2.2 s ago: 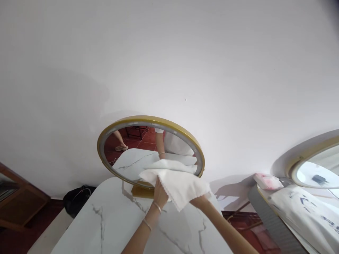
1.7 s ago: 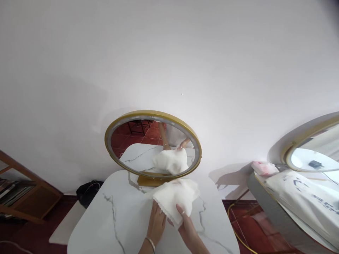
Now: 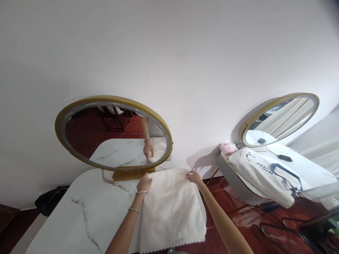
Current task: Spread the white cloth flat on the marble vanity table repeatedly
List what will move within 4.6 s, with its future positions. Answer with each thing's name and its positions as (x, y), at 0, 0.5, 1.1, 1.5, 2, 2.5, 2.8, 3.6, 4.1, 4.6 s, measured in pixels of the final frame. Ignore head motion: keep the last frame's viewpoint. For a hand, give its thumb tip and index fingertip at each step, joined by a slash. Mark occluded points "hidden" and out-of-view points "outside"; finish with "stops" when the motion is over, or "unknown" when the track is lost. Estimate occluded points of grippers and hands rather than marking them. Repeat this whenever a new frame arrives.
white cloth with scalloped edges: (172, 209) (168, 193) (171, 190) (174, 190) (173, 190) (174, 202) (173, 203) (129, 212) (138, 213) (108, 220)
left hand: (150, 179)/(151, 175) (161, 180)/(159, 171) (169, 187)/(167, 176) (170, 182)/(175, 174) (165, 198)/(164, 184) (163, 195)/(164, 185) (164, 182)/(161, 171) (124, 192)/(120, 180) (135, 191)/(135, 179) (106, 203)/(106, 190)
right hand: (186, 172)/(186, 172) (174, 178)/(176, 170) (176, 186)/(176, 176) (177, 189)/(178, 178) (182, 189)/(183, 179) (184, 201)/(186, 192) (177, 207)/(179, 193) (116, 252)/(112, 230) (139, 228)/(144, 208) (112, 225)/(117, 207)

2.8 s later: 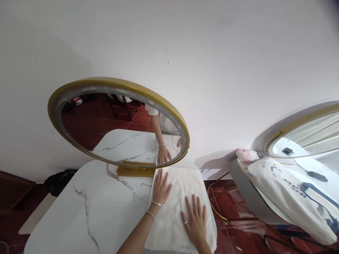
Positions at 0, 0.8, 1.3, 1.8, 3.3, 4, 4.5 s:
white cloth with scalloped edges: (179, 208) (132, 211) (141, 214) (110, 217) (91, 213) (95, 199) (80, 216)
left hand: (170, 183)/(167, 171) (127, 188)/(123, 176) (139, 188)/(139, 176) (108, 197)/(109, 184) (92, 193)/(93, 181) (88, 182)/(90, 173) (55, 231)/(47, 218)
right hand: (182, 213)/(186, 198) (116, 252)/(113, 229) (141, 229)/(147, 209) (113, 222)/(119, 205) (107, 189)/(111, 177) (103, 172)/(103, 166) outside/(60, 231)

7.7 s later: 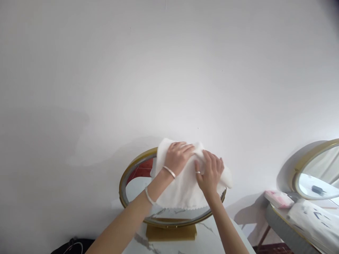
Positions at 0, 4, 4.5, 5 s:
white cloth with scalloped edges: (185, 176) hidden (199, 168) (201, 228)

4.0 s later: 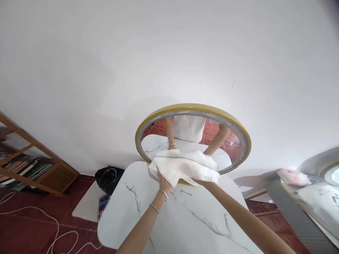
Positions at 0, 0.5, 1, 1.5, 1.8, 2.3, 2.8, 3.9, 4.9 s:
white cloth with scalloped edges: hidden (218, 134) (203, 181) (205, 197) (203, 207) outside outside (228, 233) (215, 203)

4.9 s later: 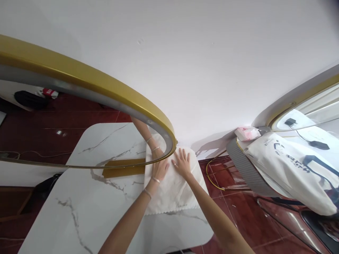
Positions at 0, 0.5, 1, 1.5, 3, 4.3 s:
white cloth with scalloped edges: (172, 183) (173, 194) (175, 182) (177, 175) (166, 207) (105, 224)
left hand: (169, 168)/(168, 159) (172, 177)/(174, 166) (168, 194)/(167, 181) (170, 187)/(169, 174) (153, 182)/(149, 170) (96, 226)/(98, 209)
right hand: (173, 161)/(174, 152) (177, 171)/(178, 161) (186, 182)/(188, 170) (188, 177)/(190, 166) (161, 245)/(158, 218) (113, 194)/(114, 180)

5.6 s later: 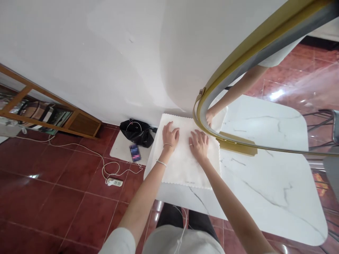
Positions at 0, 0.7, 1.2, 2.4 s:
white cloth with scalloped edges: (183, 152) (184, 143) stops
left hand: (179, 132)/(180, 128) (184, 131)/(181, 120) (178, 158)/(175, 142) (173, 167)/(170, 152)
right hand: (192, 138)/(192, 133) (189, 134)/(193, 126) (191, 146)/(192, 137) (186, 162)/(187, 151)

